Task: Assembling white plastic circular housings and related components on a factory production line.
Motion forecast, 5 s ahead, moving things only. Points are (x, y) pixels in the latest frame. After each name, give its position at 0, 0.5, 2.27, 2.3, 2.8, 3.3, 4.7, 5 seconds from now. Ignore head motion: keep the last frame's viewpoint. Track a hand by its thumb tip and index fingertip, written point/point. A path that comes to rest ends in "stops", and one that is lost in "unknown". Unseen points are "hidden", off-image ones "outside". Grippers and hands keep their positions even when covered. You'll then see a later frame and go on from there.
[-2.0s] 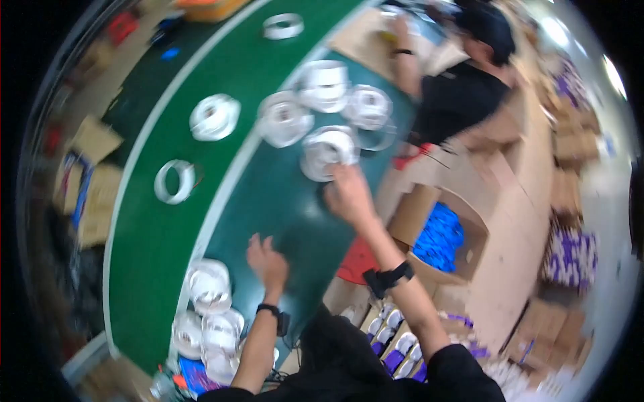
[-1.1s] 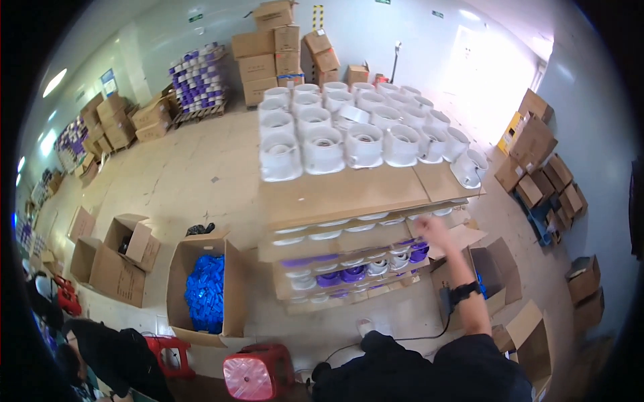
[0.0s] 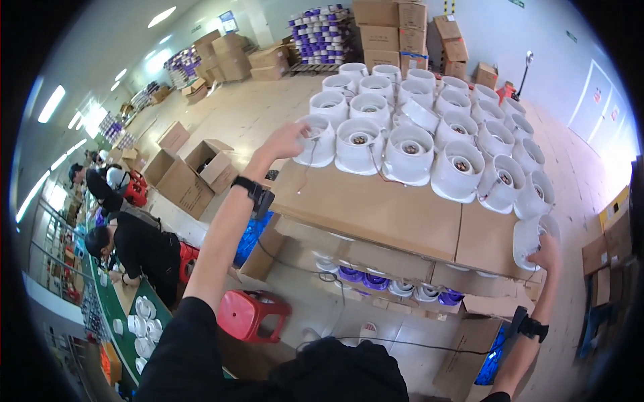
white fan base with motor: (530, 244) (537, 248) (177, 345) (178, 346) (171, 352) (171, 352) outside outside
white plastic ring with wire: (538, 239) (540, 242) (171, 344) (172, 345) (161, 349) (161, 349) outside outside
white fan base with motor: (315, 147) (325, 154) (160, 361) stops
white plastic ring with wire: (314, 136) (322, 143) (159, 364) (158, 364) (166, 378) stops
left hand: (302, 146)/(307, 131) (326, 160)/(326, 153) (171, 369)/(159, 364) (170, 369)/(158, 364) (186, 373)/(183, 371) (189, 356)/(186, 355) outside outside
right hand: (529, 259)/(538, 247) (530, 237)/(536, 215) (190, 347)/(190, 347) (190, 348)/(190, 348) (185, 350)/(181, 346) (330, 300)/(335, 303) (299, 313)/(301, 316) (290, 310)/(293, 313)

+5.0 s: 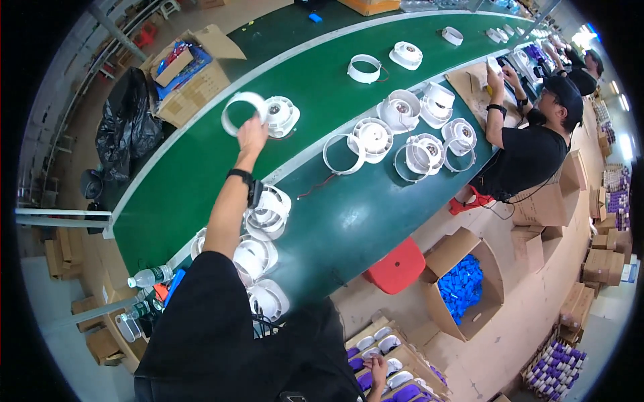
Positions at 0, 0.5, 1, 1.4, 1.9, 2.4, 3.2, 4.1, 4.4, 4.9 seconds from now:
white plastic ring with wire: (245, 114) (331, 111) stops
white fan housing with ring: hidden hidden outside outside outside outside hidden (410, 268) (404, 222) (410, 210)
white fan housing with ring: hidden hidden outside outside outside outside outside (372, 178) (370, 180) (377, 184)
left hand: (265, 125)/(257, 118) (302, 177)/(303, 173) (364, 294)/(367, 292) (366, 339)/(369, 337) outside outside outside (369, 195)/(373, 191) (364, 203)/(372, 193) (372, 228)/(379, 221)
right hand: (374, 357)/(370, 354) (363, 359)/(357, 359) (344, 397)/(346, 393) outside outside outside unknown

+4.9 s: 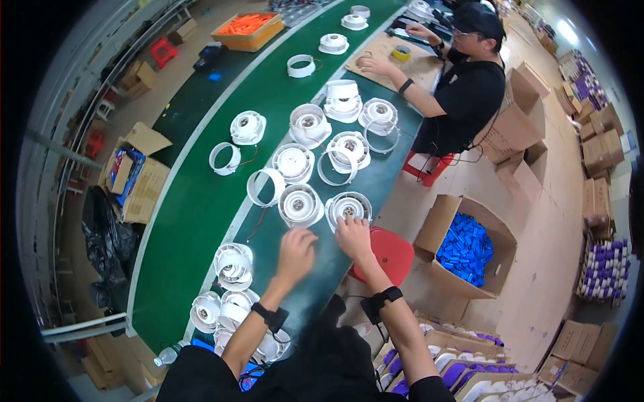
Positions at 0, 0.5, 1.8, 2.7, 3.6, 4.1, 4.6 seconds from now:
white fan base with motor: hidden hidden outside outside (406, 400) (370, 327) (327, 260)
white plastic ring with wire: hidden hidden outside outside outside (387, 331) (321, 262)
white fan base with motor: outside outside outside outside (369, 372) (286, 302) (283, 306)
white plastic ring with wire: outside outside outside outside (368, 367) (282, 303) (279, 307)
left hand: (311, 246)/(313, 237) (344, 245)/(346, 233) outside outside (367, 368)/(374, 356) (298, 314)/(298, 313) (292, 321)/(293, 320)
right hand: (338, 232)/(343, 221) (393, 302)/(394, 297) outside outside outside (374, 357)/(384, 353) (325, 286)/(329, 280)

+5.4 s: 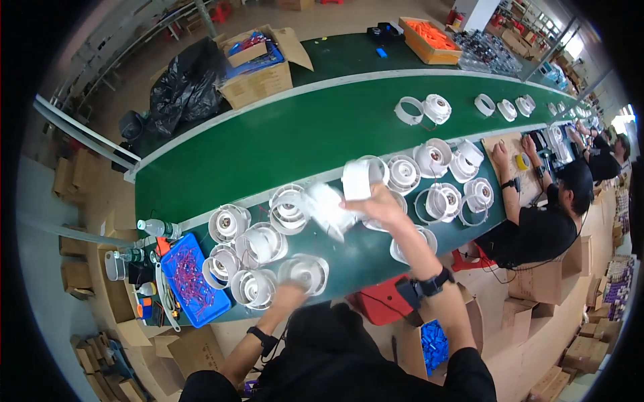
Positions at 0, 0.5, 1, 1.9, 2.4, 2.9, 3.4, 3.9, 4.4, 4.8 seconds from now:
white fan base with motor: (328, 209) (339, 129) (388, 119) stops
white plastic ring with wire: (357, 181) (344, 101) (289, 125) (376, 116) stops
white fan base with motor: (304, 275) (311, 276) (312, 274) (310, 271) (311, 259) (296, 264) stops
white plastic ring with wire: (302, 273) (308, 276) (309, 274) (307, 270) (310, 257) (296, 262) (300, 266) (302, 260) stops
left hand: (306, 298)/(299, 294) (313, 300)/(311, 298) (315, 297)/(314, 293) (314, 294)/(313, 291) (317, 282)/(317, 264) (296, 283)/(305, 266) (307, 287)/(310, 267) (323, 304)/(325, 298) (334, 289)/(333, 289) (351, 285)/(349, 285)
right hand: (342, 203)/(345, 199) (333, 117)/(338, 118) (283, 147)/(286, 138) (292, 174)/(290, 171) (361, 278)/(357, 275) (387, 313)/(384, 306) (385, 254)/(393, 243) (398, 278)/(397, 271) (409, 370)/(408, 366) outside

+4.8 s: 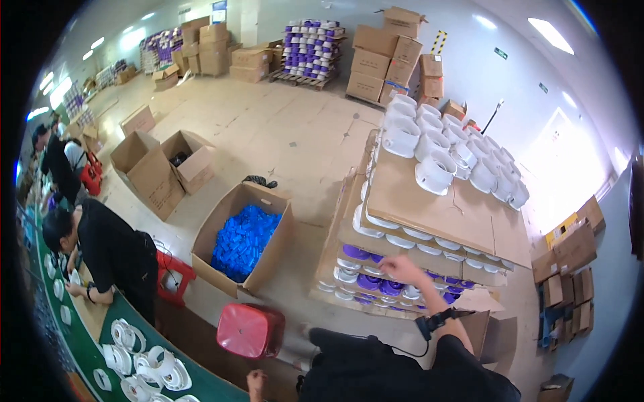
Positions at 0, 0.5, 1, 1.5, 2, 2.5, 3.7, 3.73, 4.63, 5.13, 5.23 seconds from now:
white fan base with motor: (434, 178) (419, 182) (346, 281) (249, 383) outside outside outside outside outside outside outside
white plastic ring with wire: (438, 168) (423, 176) (342, 270) (229, 370) (201, 399) outside outside stops
left hand: (259, 374)/(262, 374) (276, 372)/(279, 375) (309, 370)/(305, 367) (314, 394)/(309, 392) (332, 390)/(328, 389) (327, 396)/(328, 394) (293, 344)/(292, 343) (294, 344)/(292, 344) (290, 350)/(288, 349) (286, 347)/(283, 347) (280, 351)/(278, 351)
right hand: (380, 266)/(378, 264) (424, 186)/(426, 175) (342, 201)/(333, 187) (256, 371)/(248, 364) (218, 392)/(213, 386) outside outside outside outside outside outside

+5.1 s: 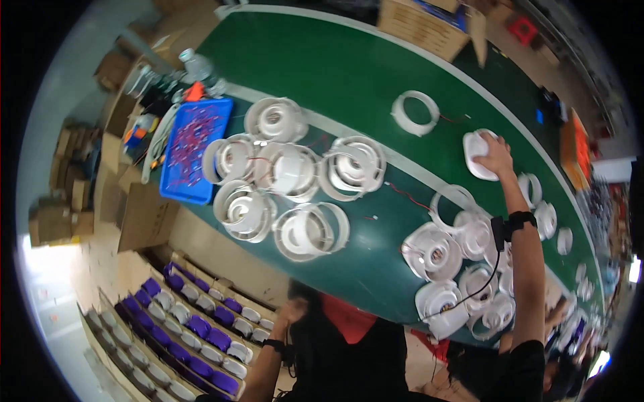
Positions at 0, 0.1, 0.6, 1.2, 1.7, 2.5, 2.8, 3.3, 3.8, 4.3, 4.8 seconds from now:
white fan base with motor: (303, 233) (303, 233) (303, 233) (303, 233) (303, 233) (303, 233) (303, 233) (303, 233) (362, 250) (360, 244) (360, 244)
white plastic ring with wire: (324, 228) (324, 228) (324, 228) (324, 228) (324, 228) (371, 250) (375, 262) (377, 231) (449, 244) (410, 212) (396, 208)
white fan base with motor: (482, 155) (490, 155) (508, 162) stops
red plastic stool: (347, 320) (347, 320) (336, 317) (339, 305) (342, 293) hidden hidden hidden hidden hidden hidden
left hand: (302, 306)/(306, 303) (307, 306)/(311, 303) (330, 303)/(334, 295) (318, 271)/(328, 266) (326, 318)/(338, 313) (354, 267)/(347, 257) (370, 270)/(358, 268) (321, 263)/(319, 254) (357, 269)/(369, 248) (405, 217)/(410, 159) (400, 241)/(420, 184)
right hand: (478, 161)/(482, 133) (485, 160)/(491, 133) (416, 324)/(412, 324) (374, 306)/(383, 310) (386, 289)/(380, 285) (385, 302)/(378, 299) (408, 301)/(409, 286) (399, 265)/(399, 235) (456, 272)/(451, 239) (414, 238)/(408, 211) (397, 241)/(391, 213)

